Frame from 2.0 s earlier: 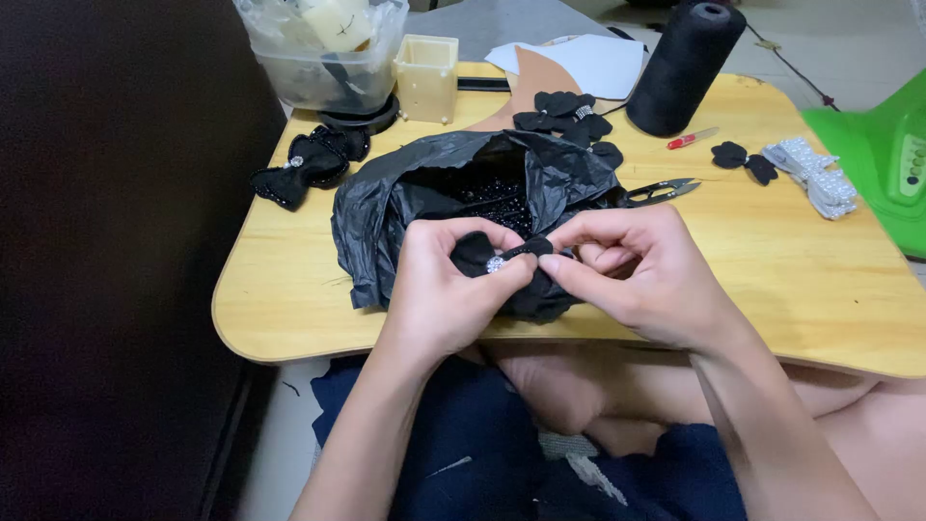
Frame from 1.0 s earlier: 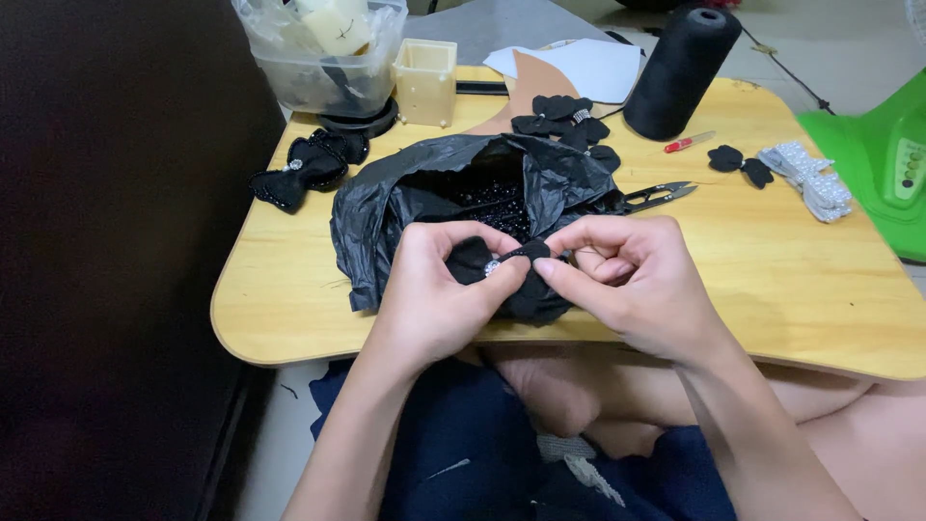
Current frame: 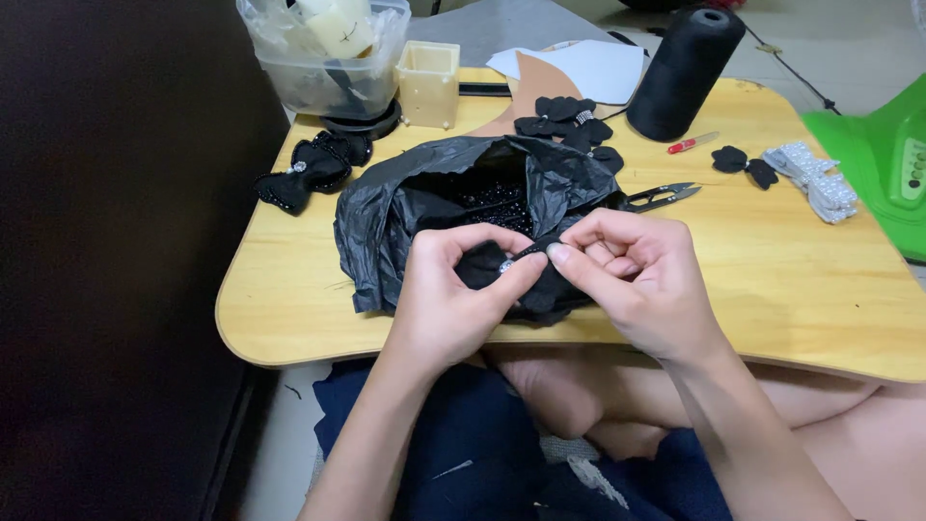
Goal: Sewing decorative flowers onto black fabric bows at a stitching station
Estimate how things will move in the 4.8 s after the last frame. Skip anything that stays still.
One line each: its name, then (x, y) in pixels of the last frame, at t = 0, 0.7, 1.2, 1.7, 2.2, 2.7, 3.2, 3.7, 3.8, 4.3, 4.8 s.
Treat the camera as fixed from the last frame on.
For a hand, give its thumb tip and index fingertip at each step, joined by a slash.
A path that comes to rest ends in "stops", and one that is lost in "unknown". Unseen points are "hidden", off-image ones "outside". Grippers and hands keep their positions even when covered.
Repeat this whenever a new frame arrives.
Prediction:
right hand: (561, 258)/(557, 271) (560, 257)/(549, 263) (557, 260)/(551, 284) (608, 221)/(567, 212) (580, 242)/(579, 295) (558, 268)/(595, 302) (557, 268)/(610, 298) (553, 267)/(619, 294) stops

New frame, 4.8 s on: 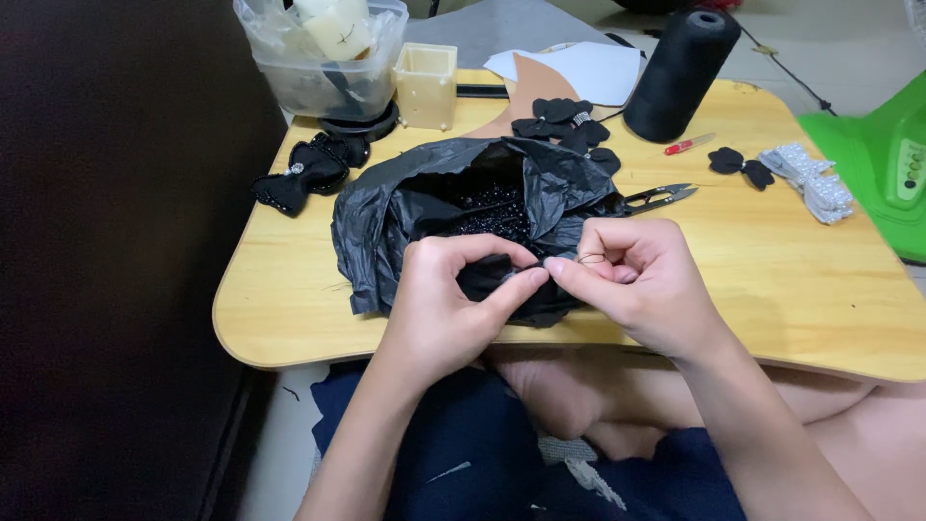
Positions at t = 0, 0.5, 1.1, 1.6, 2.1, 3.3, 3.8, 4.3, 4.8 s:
black fabric bow with rhinestone flower center: (499, 274) (497, 273) (495, 273) (495, 274) (495, 275) (490, 274) (485, 276) (483, 276) (420, 257)
left hand: (531, 279)/(534, 270) (528, 278)/(531, 268) (520, 280)/(527, 273) (522, 280)/(528, 271) (528, 284)/(529, 273) (523, 276)/(527, 272) (516, 278)/(518, 272) (509, 272)/(510, 273) (445, 249)/(448, 251)
right hand: (551, 269)/(617, 296) (549, 270)/(608, 298) (546, 273)/(604, 300) (546, 273)/(603, 301) (550, 272)/(609, 296) (550, 268)/(607, 293) (539, 266)/(601, 291) (535, 266)/(578, 286) (589, 206)/(585, 189)

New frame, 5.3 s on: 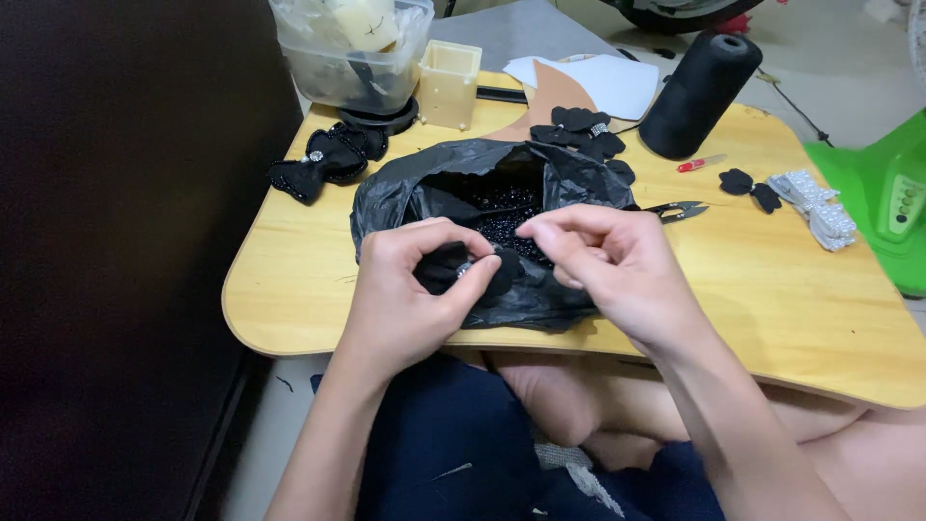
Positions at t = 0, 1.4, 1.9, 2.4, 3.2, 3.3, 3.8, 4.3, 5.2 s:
black fabric bow with rhinestone flower center: (463, 269) (499, 288) (493, 282) (492, 264) (473, 250) (474, 250) (480, 255) (479, 256) (490, 261)
sewing needle with black thread: (517, 234) (555, 267) hidden hidden (547, 220) (544, 219) (527, 238) stops
left hand: (487, 266)/(491, 267) (521, 291)/(526, 290) (516, 286)/(521, 282) (513, 260)/(513, 251) (495, 241)/(494, 236) (495, 242)/(495, 238) (502, 246)/(502, 237) (504, 248)/(504, 239) (514, 258)/(516, 240)
right hand: (540, 234)/(522, 232) (546, 278)/(533, 282) (651, 207)/(643, 198) (674, 199)/(656, 198) (570, 226)/(552, 234) (566, 225)/(550, 229) (547, 264)/(538, 274) (545, 268)/(535, 278) (536, 264)/(529, 274)

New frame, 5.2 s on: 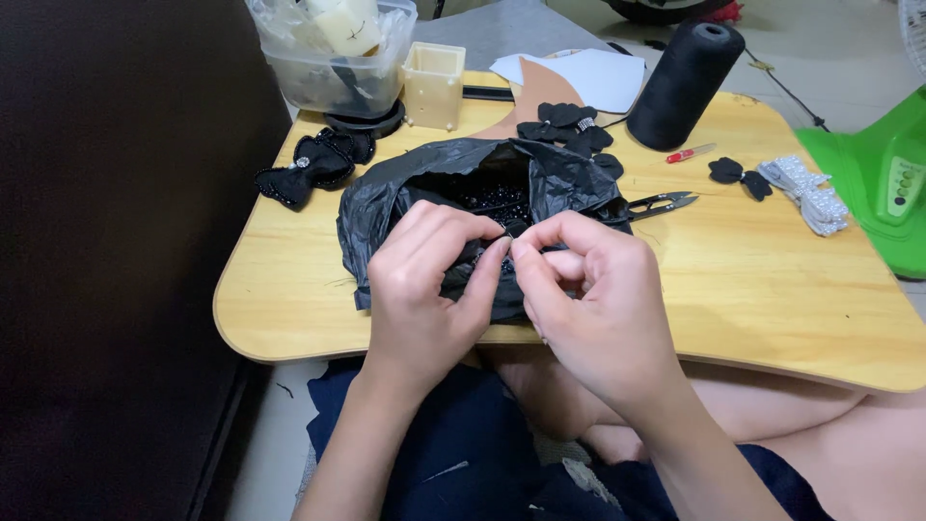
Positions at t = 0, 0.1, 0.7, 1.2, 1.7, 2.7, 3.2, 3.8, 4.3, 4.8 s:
black fabric bow with rhinestone flower center: (473, 258) (473, 258) (504, 272) (513, 277) (450, 254) (502, 283) (477, 284) (448, 202) (457, 213) (447, 210)
sewing needle with black thread: (509, 234) (508, 230) (552, 264) hidden hidden hidden hidden hidden hidden hidden
left hand: (498, 253)/(498, 235) (500, 252)/(503, 236) (537, 264)/(546, 249) (545, 276)/(550, 266) (471, 253)/(475, 242) (527, 292)/(533, 276) (484, 280)/(486, 266) (474, 222)/(477, 206) (494, 233)/(496, 237) (483, 228)/(486, 246)
right hand: (521, 258)/(515, 269) (521, 258)/(517, 266) (543, 225)/(528, 235) (687, 166)/(686, 179) (795, 160)/(804, 179) (550, 305)/(550, 309) (512, 271)/(523, 300) (491, 215)/(489, 254) (510, 227)/(500, 263) (518, 222)/(507, 259)

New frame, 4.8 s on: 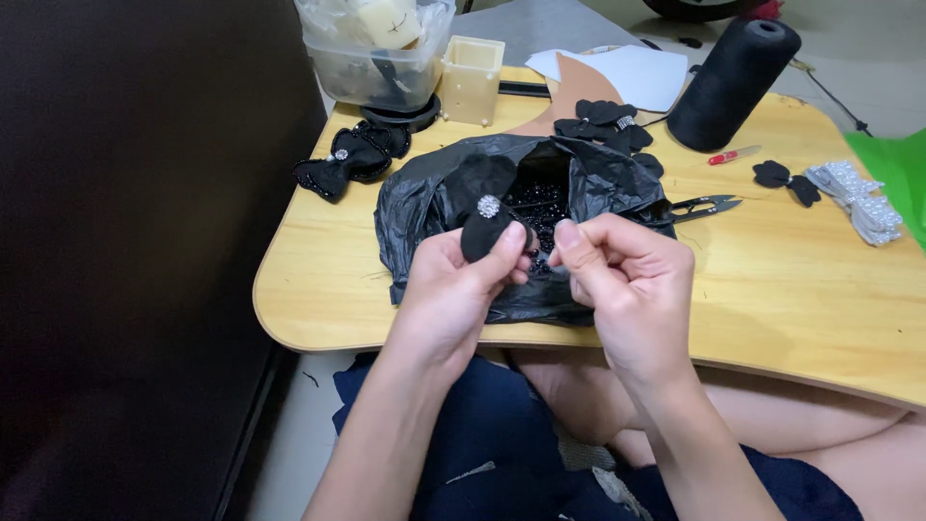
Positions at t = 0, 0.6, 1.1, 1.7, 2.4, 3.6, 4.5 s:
black fabric bow with rhinestone flower center: (488, 207) (472, 198) (511, 210) (505, 208) (503, 208) (506, 213) (514, 213)
left hand: (525, 227)/(525, 245) (500, 212)/(515, 217) (529, 241)/(542, 251) (526, 240)/(539, 249) (520, 241)/(533, 250) (524, 246)/(538, 252) (532, 247)/(542, 253)
right hand: (562, 222)/(549, 259) (560, 240)/(557, 269) (597, 242)/(584, 221) (608, 228)/(594, 230) (607, 227)/(601, 230) (594, 237)/(590, 235) (590, 241)/(590, 236)

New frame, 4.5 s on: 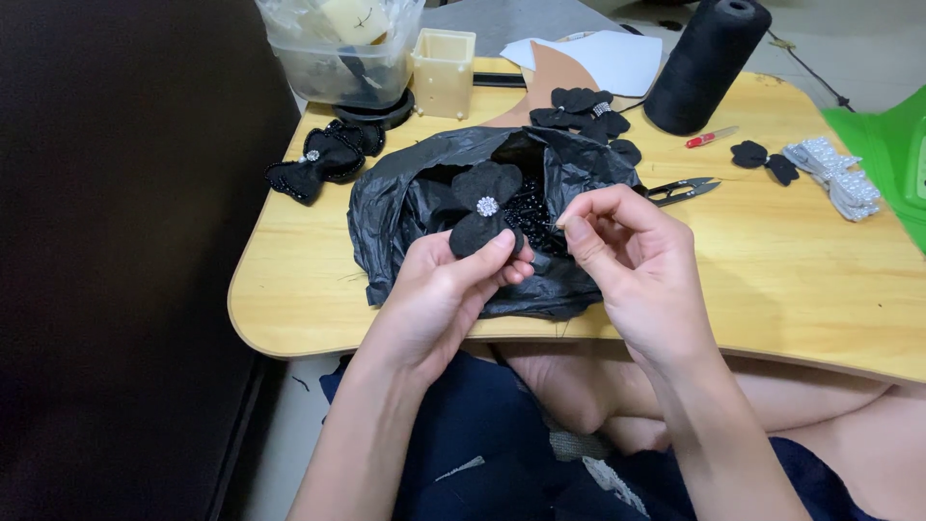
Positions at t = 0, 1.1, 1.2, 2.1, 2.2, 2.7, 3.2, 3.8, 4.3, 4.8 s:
black fabric bow with rhinestone flower center: (486, 207) (489, 207) (486, 206) (506, 215) (505, 215) (499, 204) stops
sewing needle with black thread: (557, 226) (554, 226) (552, 226) (544, 237) (544, 236) (548, 235) (530, 241) stops
left hand: (505, 240)/(516, 245) (506, 242)/(517, 247) (504, 241)/(516, 249) (521, 255)/(533, 257) (521, 255)/(533, 256) (494, 222)/(517, 246) (501, 231)/(518, 248) stops
right hand: (564, 231)/(563, 226) (562, 230)/(559, 228) (562, 228)/(560, 226) (555, 239)/(552, 233) (556, 239)/(554, 233) (559, 238)/(556, 234) (544, 247)/(541, 243) (544, 245)/(539, 242) (545, 247)/(542, 238) (539, 241)/(534, 240)

